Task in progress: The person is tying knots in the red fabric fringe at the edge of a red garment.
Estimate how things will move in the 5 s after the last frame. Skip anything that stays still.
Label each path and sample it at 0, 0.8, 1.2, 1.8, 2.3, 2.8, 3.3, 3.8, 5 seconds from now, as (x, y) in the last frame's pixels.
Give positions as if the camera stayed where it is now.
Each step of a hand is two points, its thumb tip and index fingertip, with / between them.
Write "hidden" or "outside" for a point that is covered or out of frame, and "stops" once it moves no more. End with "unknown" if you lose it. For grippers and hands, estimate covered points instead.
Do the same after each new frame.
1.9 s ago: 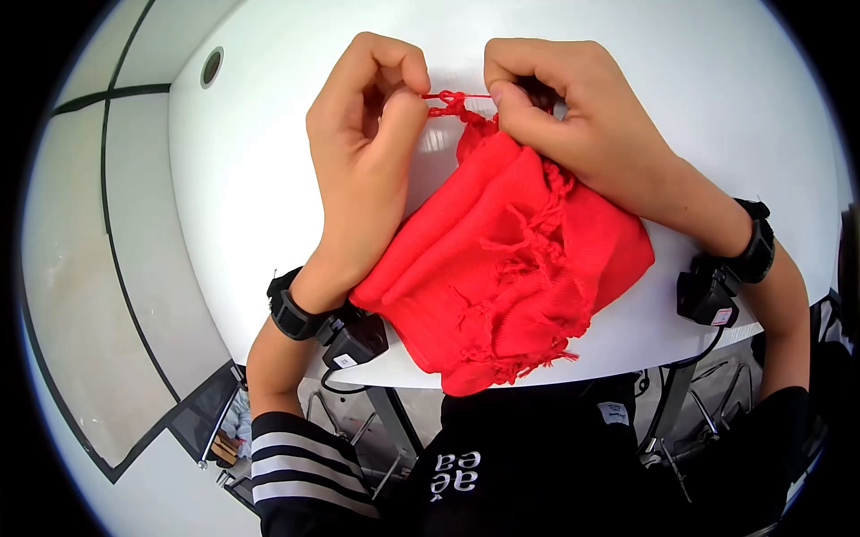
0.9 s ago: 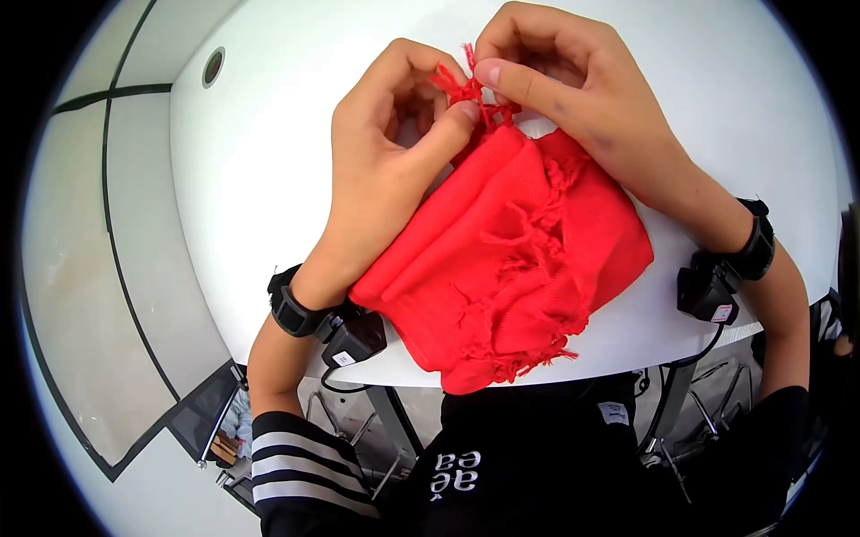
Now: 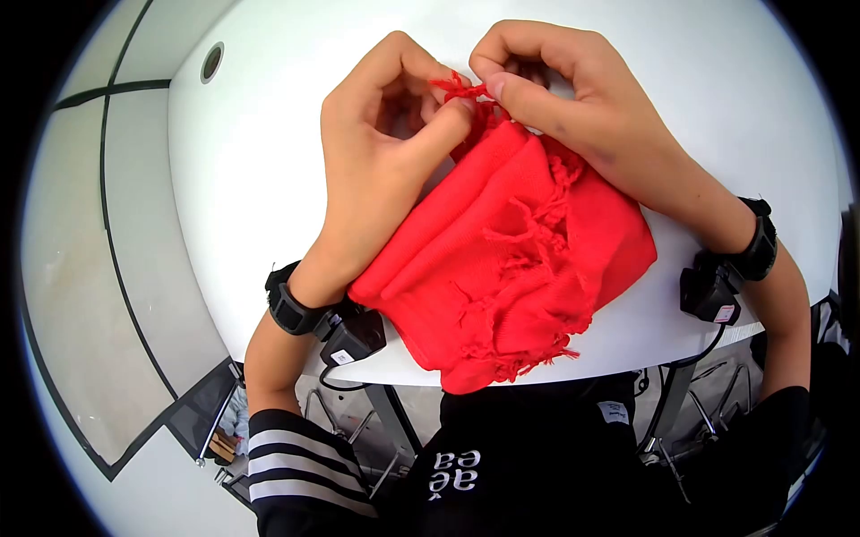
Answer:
left hand: (463, 103)/(450, 93) (467, 81)/(458, 60) (433, 51)/(433, 47) (433, 52)/(442, 46) (438, 57)/(442, 42) (439, 61)/(446, 43) (470, 82)/(476, 37) (471, 79)/(473, 63) (468, 77)/(465, 69)
right hand: (500, 78)/(499, 94) (484, 79)/(481, 84) (487, 72)/(496, 86) outside/(506, 18) (498, 51)/(460, 37) (501, 51)/(471, 46) (502, 63)/(511, 42) (499, 77)/(511, 59) (493, 93)/(494, 69)

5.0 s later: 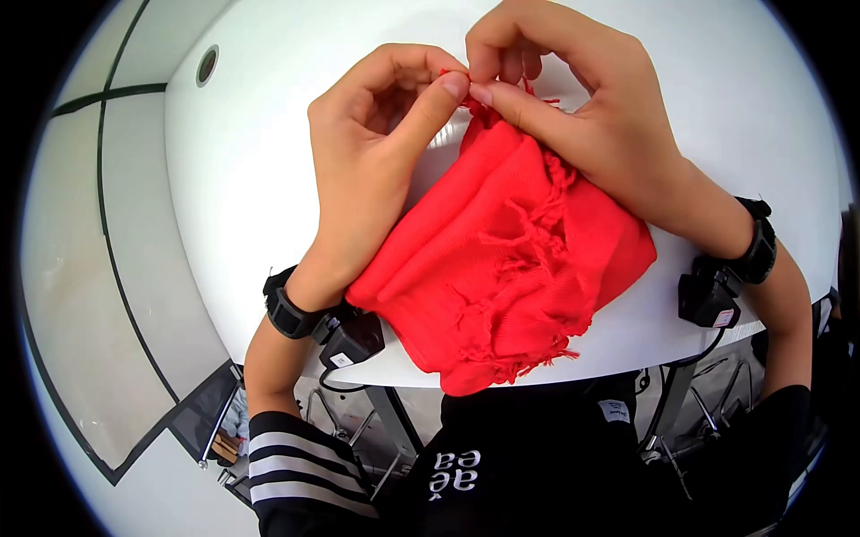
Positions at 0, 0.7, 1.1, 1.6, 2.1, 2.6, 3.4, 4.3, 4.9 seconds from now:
left hand: (460, 76)/(457, 69) (459, 78)/(457, 71) (452, 69)/(452, 57) (454, 70)/(455, 61) (457, 76)/(457, 75) (424, 64)/(432, 64) (421, 61)/(435, 66) (430, 61)/(454, 39) (427, 61)/(440, 72)
right hand: (486, 93)/(486, 68) (498, 77)/(491, 63) (486, 77)/(474, 73) (477, 92)/(479, 85) (489, 65)/(493, 91) (502, 50)/(518, 78) (507, 44)/(492, 76) (485, 54)/(468, 43) (496, 63)/(473, 48)

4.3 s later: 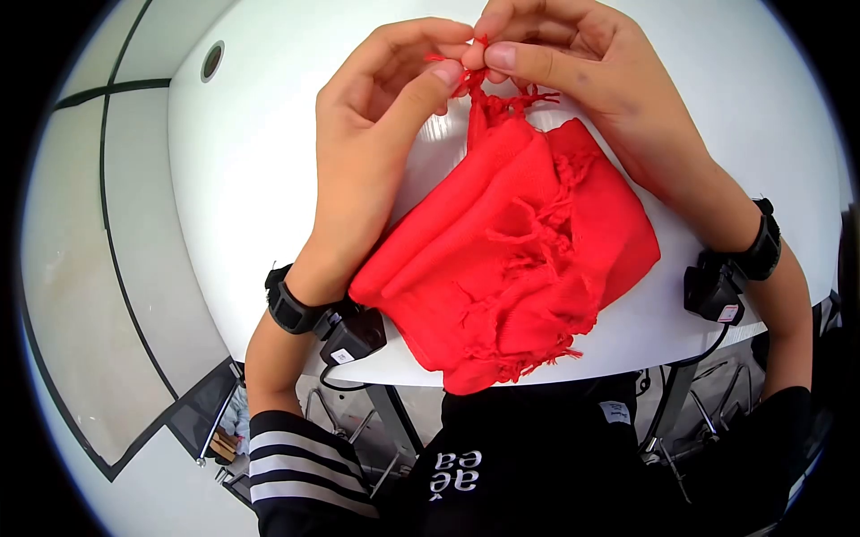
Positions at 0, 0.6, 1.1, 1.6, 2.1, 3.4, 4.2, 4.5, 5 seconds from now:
left hand: (444, 56)/(467, 35) (440, 55)/(452, 68) (418, 43)/(445, 53) (442, 71)/(462, 43) (428, 54)/(440, 36) (472, 82)/(485, 55) (477, 75)/(472, 62) (476, 71)/(470, 59) (469, 71)/(469, 60)
right hand: (499, 50)/(482, 39) (510, 59)/(487, 44) (509, 57)/(488, 47) (520, 56)/(499, 42) (510, 49)/(492, 35) (504, 77)/(525, 49) (503, 68)/(496, 70) (503, 57)/(498, 63) (510, 77)/(497, 50)

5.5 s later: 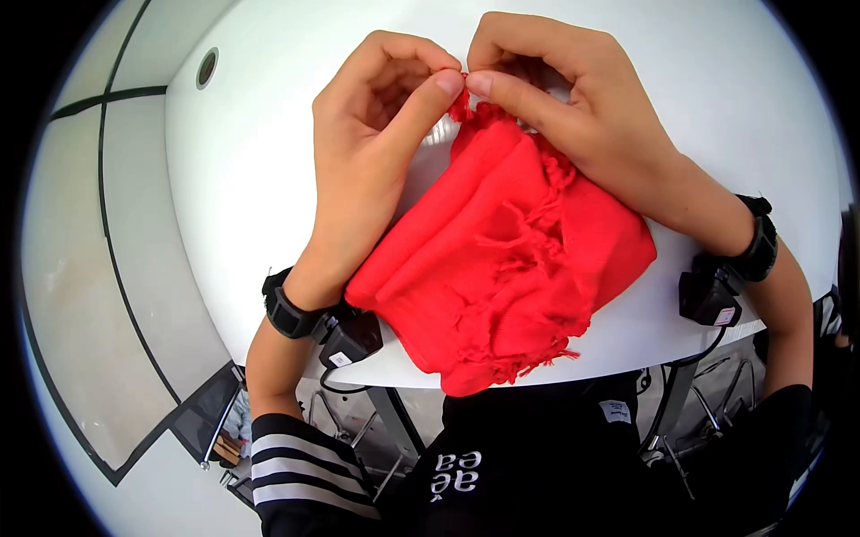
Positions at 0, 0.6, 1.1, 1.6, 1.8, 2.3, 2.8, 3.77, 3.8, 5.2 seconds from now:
left hand: (456, 74)/(452, 64) (452, 72)/(453, 62) (457, 76)/(452, 64) (458, 74)/(454, 63) (461, 80)/(453, 60) (452, 70)/(452, 57) (398, 51)/(416, 52) (436, 60)/(440, 55) (436, 58)/(439, 52) (450, 75)/(434, 46)
right hand: (491, 92)/(502, 87) (480, 82)/(484, 45) (488, 81)/(485, 65) (493, 90)/(489, 74) (493, 85)/(495, 83) (503, 35)/(490, 36) (485, 94)/(472, 76) (485, 48)/(485, 55) (479, 62)/(480, 68) (475, 78)/(485, 80)

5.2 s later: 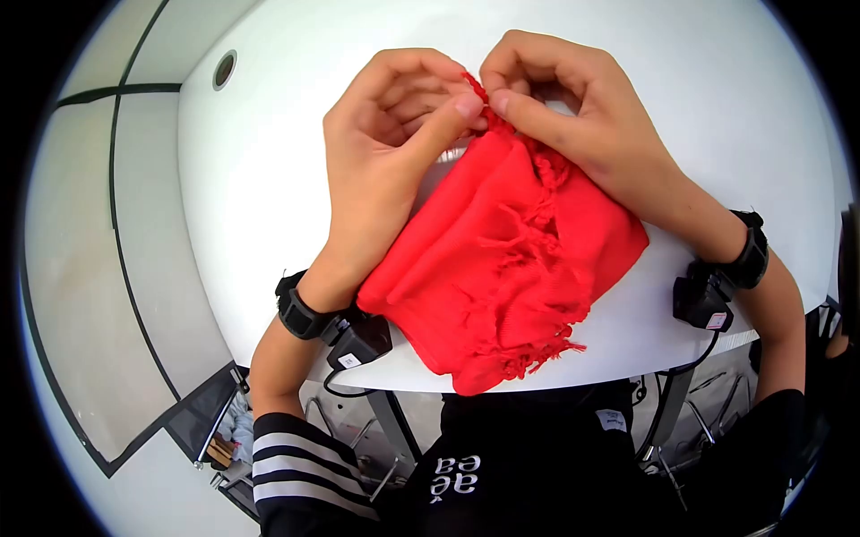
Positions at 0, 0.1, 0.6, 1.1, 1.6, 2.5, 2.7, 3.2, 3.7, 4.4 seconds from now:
red fringed scarf: (501, 251) (500, 252) (495, 256) (491, 268) (485, 270) (491, 264) (490, 264) (493, 272) (495, 262) (494, 257)
left hand: (474, 97)/(459, 68) (477, 99)/(465, 68) (467, 90)/(477, 103) (469, 94)/(480, 111) (449, 81)/(469, 104) (471, 101)/(473, 105) (477, 111)/(473, 98) (472, 98)/(475, 103) (487, 92)/(484, 106) (480, 107)/(478, 111)
right hand: (496, 101)/(503, 103) (499, 97)/(502, 100) (500, 105)/(501, 112) (502, 102)/(508, 112) (486, 96)/(489, 94) (500, 97)/(507, 97) (501, 89)/(508, 91) (491, 98)/(494, 87) (505, 105)/(515, 103) (507, 101)/(511, 91)

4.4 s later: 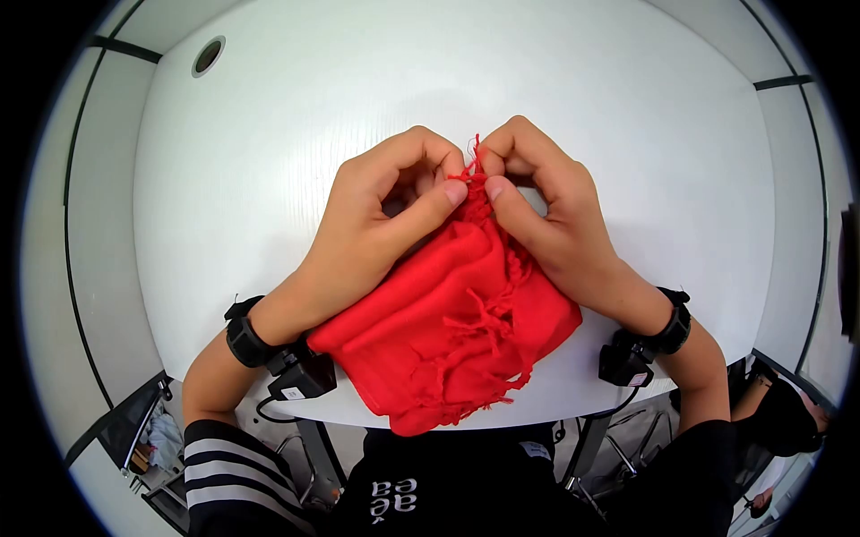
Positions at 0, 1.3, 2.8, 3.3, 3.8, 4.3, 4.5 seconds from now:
left hand: (458, 181)/(454, 183) (437, 154)/(445, 152) (463, 176)/(458, 172) (461, 172)/(456, 171) (457, 166)/(456, 170) (465, 174)/(463, 173) (463, 174)/(461, 174)
right hand: (483, 179)/(490, 172) (511, 145)/(484, 153) (487, 174)/(495, 161) (484, 173)/(480, 163) (469, 192)/(474, 182) (488, 172)/(484, 181) (493, 172)/(483, 176)

